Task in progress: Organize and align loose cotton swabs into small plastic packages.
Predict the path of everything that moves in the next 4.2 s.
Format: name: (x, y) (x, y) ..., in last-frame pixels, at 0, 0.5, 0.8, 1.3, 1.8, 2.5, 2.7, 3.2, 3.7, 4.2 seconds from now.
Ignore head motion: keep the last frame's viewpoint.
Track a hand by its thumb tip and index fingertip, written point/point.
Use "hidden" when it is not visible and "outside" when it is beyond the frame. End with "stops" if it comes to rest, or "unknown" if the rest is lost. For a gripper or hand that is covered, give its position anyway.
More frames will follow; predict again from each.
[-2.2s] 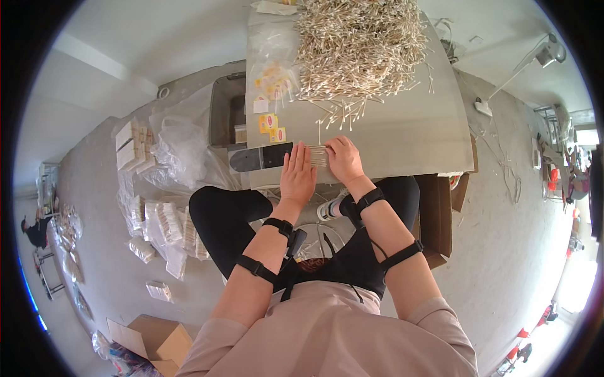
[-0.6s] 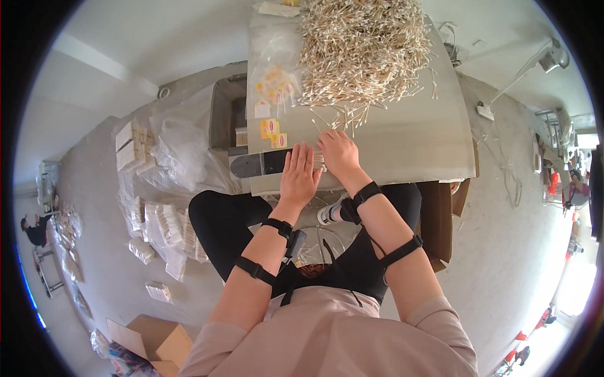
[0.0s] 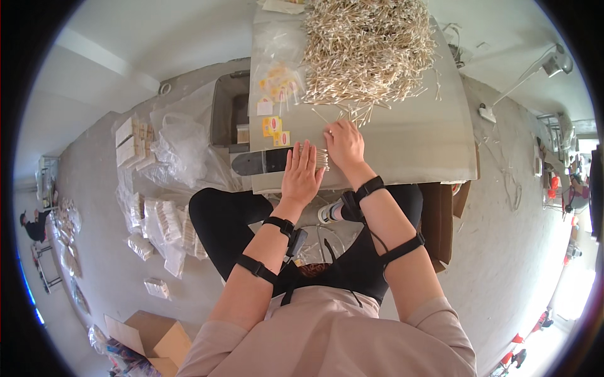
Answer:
right hand: (327, 135)/(327, 133) (328, 150)/(329, 149) (329, 133)/(335, 132) (327, 148)/(330, 147) (333, 140)/(336, 140) (327, 147)/(327, 147) (328, 145)/(329, 145) (328, 143)/(330, 143) (326, 144)/(325, 143) (330, 150)/(326, 143)

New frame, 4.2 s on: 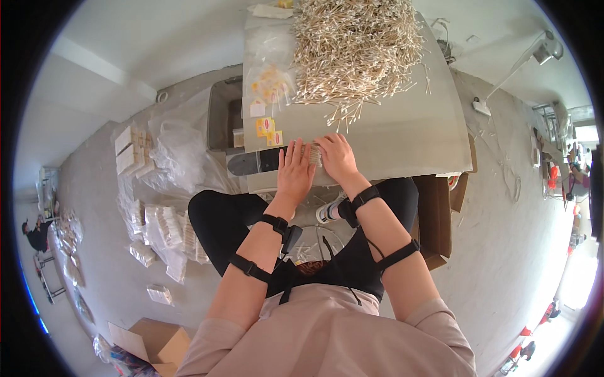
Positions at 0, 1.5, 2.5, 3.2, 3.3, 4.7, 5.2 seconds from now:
bundle of aligned cotton swabs: (312, 155) (309, 155) (305, 155) (306, 157) (306, 156) (274, 158) (270, 159)
left hand: (313, 166)/(307, 144) (311, 167)/(302, 145) (311, 169)/(299, 144) (308, 171)/(296, 146) (308, 171)/(296, 146) (262, 164)/(258, 166) (262, 164)/(259, 166)
right hand: (322, 148)/(318, 142) (315, 166)/(314, 139) (310, 167)/(311, 142) (308, 166)/(316, 141) (309, 165)/(319, 140) (281, 167)/(286, 143) unknown

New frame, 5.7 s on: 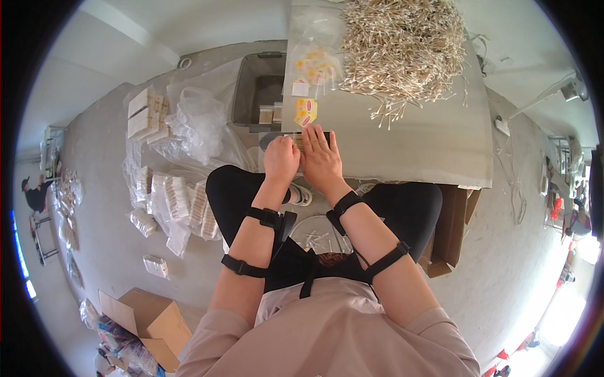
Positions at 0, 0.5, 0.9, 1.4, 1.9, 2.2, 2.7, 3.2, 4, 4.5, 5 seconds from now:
small yellow label card: (305, 118) (305, 118) (305, 118) (305, 118) (305, 118) (305, 118) (304, 118) (308, 116) (313, 132) (306, 137) hidden
left hand: (293, 145)/(290, 146) (272, 135)/(276, 129) (270, 132)/(275, 118) (266, 131)/(272, 117) (264, 130)/(271, 116) (264, 128)/(272, 115) (298, 146)/(288, 125) (302, 147)/(290, 126) stops

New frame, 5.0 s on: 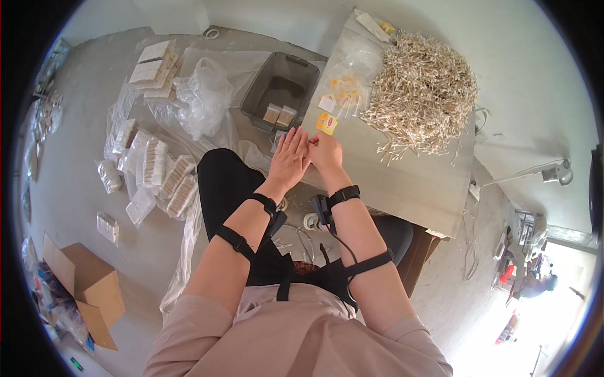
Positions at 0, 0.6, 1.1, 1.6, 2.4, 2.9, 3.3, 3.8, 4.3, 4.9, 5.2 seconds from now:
small bunch of loose cotton swabs: hidden (391, 149) (391, 149) (386, 145) (362, 155) (357, 156) (358, 156) (355, 163) stops
left hand: (309, 157)/(305, 132) (308, 156)/(308, 134) (304, 157)/(305, 134) (366, 164)/(374, 145) (339, 162)/(353, 149) (336, 178)/(348, 159) (339, 173)/(349, 152) (392, 64)/(394, 52) (401, 53)/(399, 44) (418, 52)/(416, 45) (426, 80)/(429, 68)
right hand: (311, 144)/(313, 143) (316, 156)/(321, 143) (371, 167)/(382, 156) (393, 159)/(395, 145) (360, 168)/(365, 162) (359, 173)/(363, 167) (381, 169)/(387, 162) (400, 146)/(412, 133) (400, 155)/(412, 147) (390, 162)/(401, 153) (390, 164)/(400, 157)

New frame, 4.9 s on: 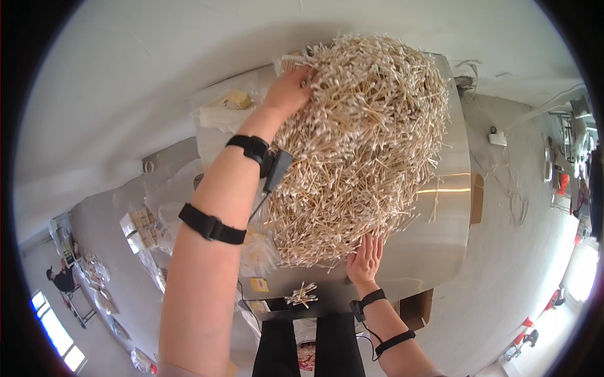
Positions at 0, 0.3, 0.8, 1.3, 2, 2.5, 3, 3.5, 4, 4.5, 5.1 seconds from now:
large heap of loose cotton swabs: (357, 146) (364, 152) (366, 148) (375, 154) (371, 167) stops
clear pack of cotton swabs: hidden hidden hidden hidden (359, 63) (367, 74) (373, 85) (384, 91) stops
left hand: (312, 83)/(306, 65) (346, 133)/(343, 101) (371, 178)/(378, 141) (370, 77)/(358, 54) (380, 125)/(378, 99) (362, 75)/(362, 58) (366, 102)/(374, 89) (376, 99)/(380, 90) (360, 68)/(363, 56) (360, 73)/(361, 63) (369, 90)/(365, 88)
right hand: (351, 251)/(362, 235) (353, 253)/(363, 237) (351, 253)/(362, 239) (349, 258)/(359, 242) (347, 256)/(355, 244) (344, 257)/(351, 247) (345, 256)/(352, 246) (344, 255)/(351, 250) (337, 260)/(345, 254) stops

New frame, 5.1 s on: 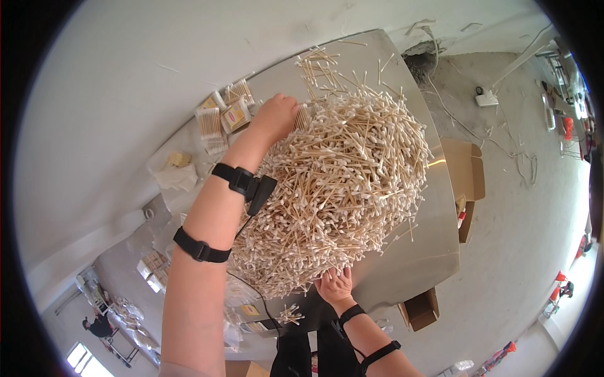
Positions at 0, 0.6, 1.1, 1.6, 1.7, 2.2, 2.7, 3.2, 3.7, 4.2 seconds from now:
swab pack with yellow label: (235, 116) (249, 130) hidden hidden hidden hidden hidden (243, 144) hidden hidden
clear pack of cotton swabs: (240, 93) (241, 91) (255, 93) stops
left hand: (296, 106)/(294, 103) (248, 101)/(242, 95) (273, 127)/(278, 121) (325, 70)/(330, 56) (325, 74)/(326, 60) (329, 88)/(321, 86) (354, 66)/(351, 62) (279, 78)/(283, 72) (318, 83)/(316, 86) (349, 39)/(363, 34)
right hand: (316, 278)/(322, 271) (314, 279)/(321, 272) (315, 279)/(321, 272) (310, 283)/(315, 274) (310, 282)/(313, 273) (309, 282)/(313, 273) (307, 283)/(311, 275) (309, 281)/(313, 273) (309, 280)/(312, 271) (303, 282)/(306, 275)

